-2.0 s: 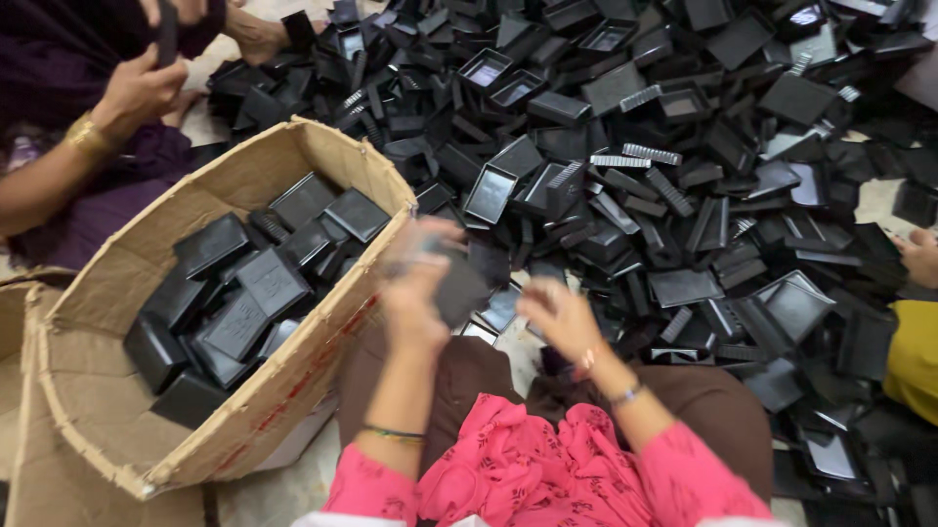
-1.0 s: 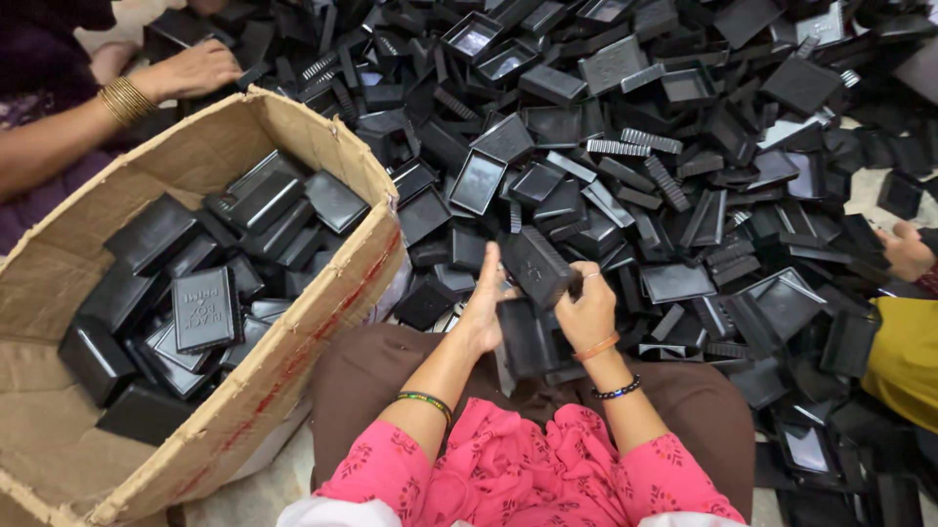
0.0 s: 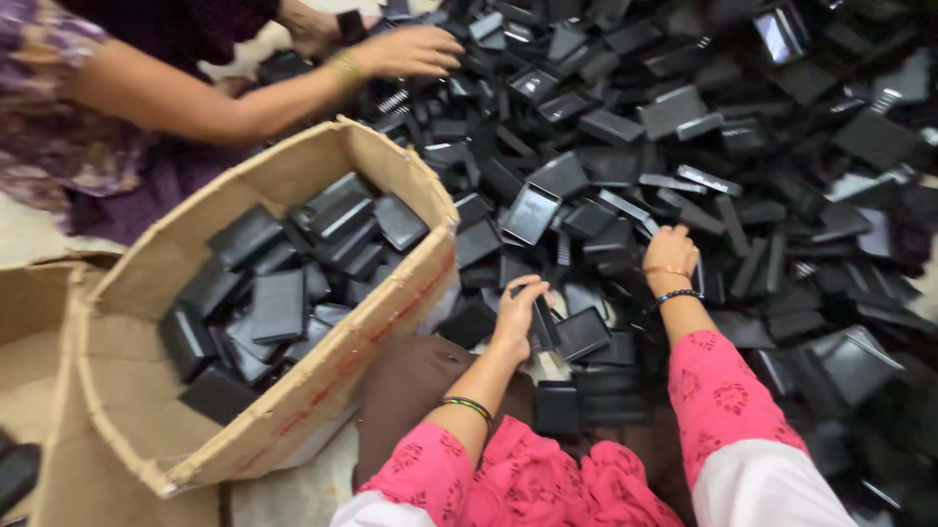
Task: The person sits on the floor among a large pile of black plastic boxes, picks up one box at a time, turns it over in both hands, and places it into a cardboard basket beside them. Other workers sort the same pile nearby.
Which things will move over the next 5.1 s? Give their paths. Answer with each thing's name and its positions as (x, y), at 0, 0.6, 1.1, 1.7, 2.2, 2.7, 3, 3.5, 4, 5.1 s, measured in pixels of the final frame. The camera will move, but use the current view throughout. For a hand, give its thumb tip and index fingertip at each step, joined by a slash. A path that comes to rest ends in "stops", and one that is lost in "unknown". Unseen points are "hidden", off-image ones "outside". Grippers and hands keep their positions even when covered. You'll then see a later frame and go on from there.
black plastic box with ribbed sides: (544, 322) (546, 324) (568, 320) (564, 322) (546, 329) (296, 262) stops
black plastic box: hidden hidden hidden hidden hidden (578, 266) (558, 322) (530, 319) (547, 352) (591, 357)
black plastic box half: hidden hidden hidden hidden hidden hidden hidden (613, 275) (652, 313) (624, 347)
left hand: (544, 287)/(537, 278) (535, 266)/(548, 280) (540, 272)/(570, 282) (528, 274)/(568, 275) (552, 305)/(551, 276) (451, 259)/(481, 256) (556, 292)/(545, 268) (513, 265)/(532, 276) (567, 306)/(567, 308) (602, 359)/(608, 343)
right hand: (654, 230)/(662, 228) (655, 373)/(660, 334) (568, 328)/(585, 302) (560, 337)/(577, 309) (556, 340)/(566, 319) (597, 271)/(598, 263) (584, 323)/(585, 325) (586, 296)/(626, 266) (639, 338)/(665, 315) (622, 374)/(629, 338)

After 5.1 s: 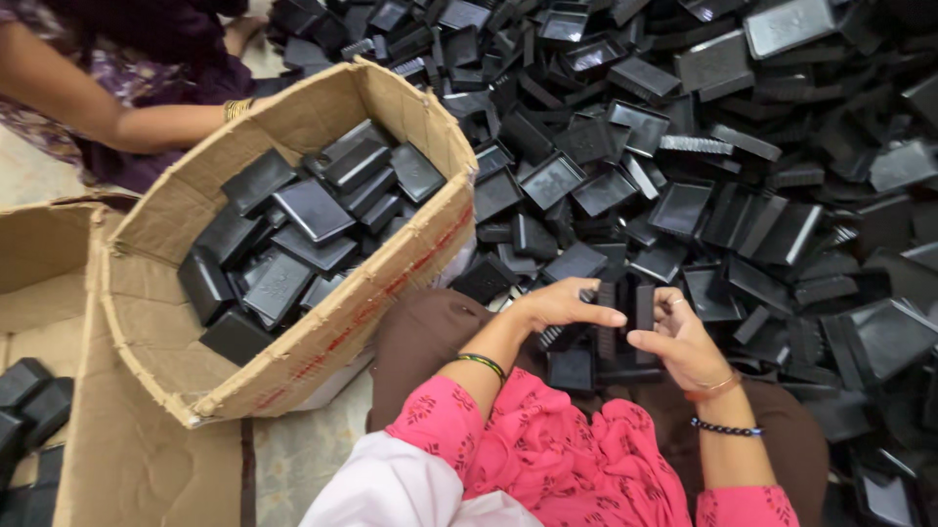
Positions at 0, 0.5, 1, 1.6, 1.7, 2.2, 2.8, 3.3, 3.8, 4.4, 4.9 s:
black plastic box: (607, 319) (577, 292) (584, 295) (559, 271) (484, 235) (579, 268) (604, 293) (577, 288) (568, 285) (341, 165) (341, 165)
black plastic box half: (642, 310) (662, 292) hidden hidden hidden hidden hidden hidden hidden hidden hidden
black plastic box: hidden hidden hidden hidden hidden hidden hidden hidden hidden (582, 321) (557, 303)
left hand: (618, 321)/(625, 306) (554, 233)/(579, 249) (560, 252)/(563, 236) (549, 249)/(541, 238) (465, 215)/(468, 205) (554, 243)/(531, 218) (588, 258)/(586, 269) (542, 229)/(580, 238) (562, 249)/(565, 226) (569, 271)/(564, 279) (564, 252)/(568, 264)
right hand: (638, 337)/(647, 301) (637, 300)/(657, 278) (549, 299)/(573, 275) (573, 278)/(565, 269) (561, 266)/(568, 249) (591, 290)/(595, 284) (597, 296)/(624, 271) (569, 309)/(590, 278) (577, 299)/(588, 273) (583, 333)/(595, 319) (667, 265)/(666, 265)

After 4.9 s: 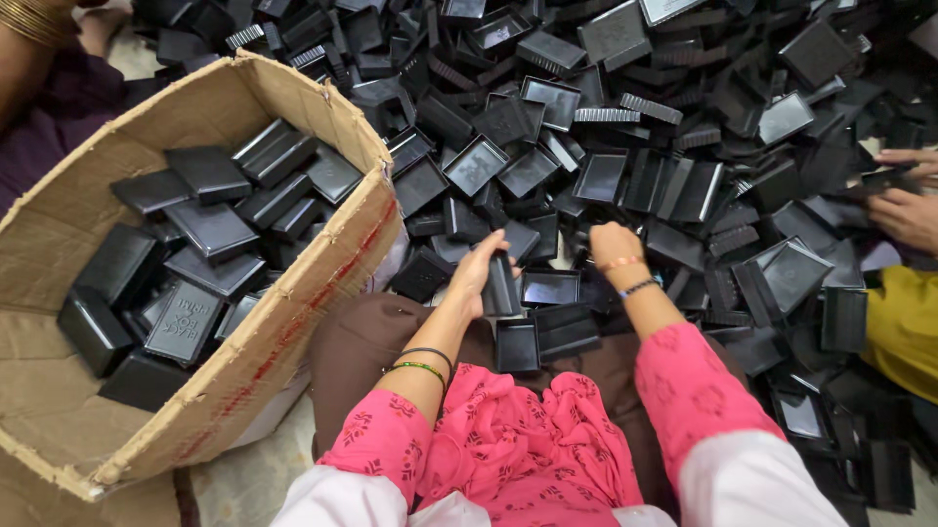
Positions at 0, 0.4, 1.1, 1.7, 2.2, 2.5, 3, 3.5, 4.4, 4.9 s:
black plastic box: (501, 284) (515, 263) (516, 257) (196, 182) (118, 278) stops
black plastic box: hidden hidden hidden hidden (654, 244) (516, 265) (496, 299) (486, 267) (350, 265) (248, 264)
black plastic box tray: (517, 346) (517, 346) (517, 346) (517, 346) (517, 346) (517, 346) (517, 346) (517, 346) (497, 340) (488, 338)
left hand: (501, 233)/(507, 245) (518, 236)/(526, 245) (493, 219)/(513, 210) (241, 210)/(313, 161) (511, 242)/(511, 249) (507, 237)/(507, 220) (504, 238)/(511, 268) (453, 220)/(494, 222) (238, 232)/(192, 223) (468, 273)/(486, 290)
right hand: (598, 232)/(597, 233) (521, 305)/(530, 283) (503, 281)/(521, 242) (611, 244)/(621, 218) (643, 251)/(669, 248) (539, 253)/(537, 257) (540, 248)/(550, 242) (504, 285)/(515, 251) (500, 345)/(500, 340) (503, 353)/(502, 338)

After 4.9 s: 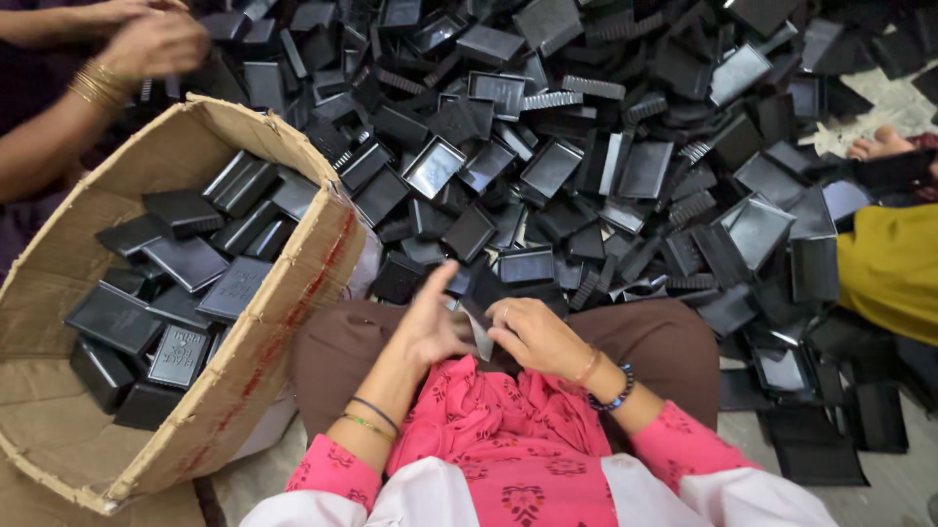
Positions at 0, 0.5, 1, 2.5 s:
black plastic box tray: (476, 329) (438, 289) (510, 255) (453, 277)
left hand: (450, 270)/(473, 283) (430, 265)/(425, 247) (473, 235)/(491, 243) (433, 238)/(447, 238)
right hand: (492, 342)/(490, 328) (495, 230)/(489, 225) (506, 282)/(532, 231) (569, 154)/(609, 133)

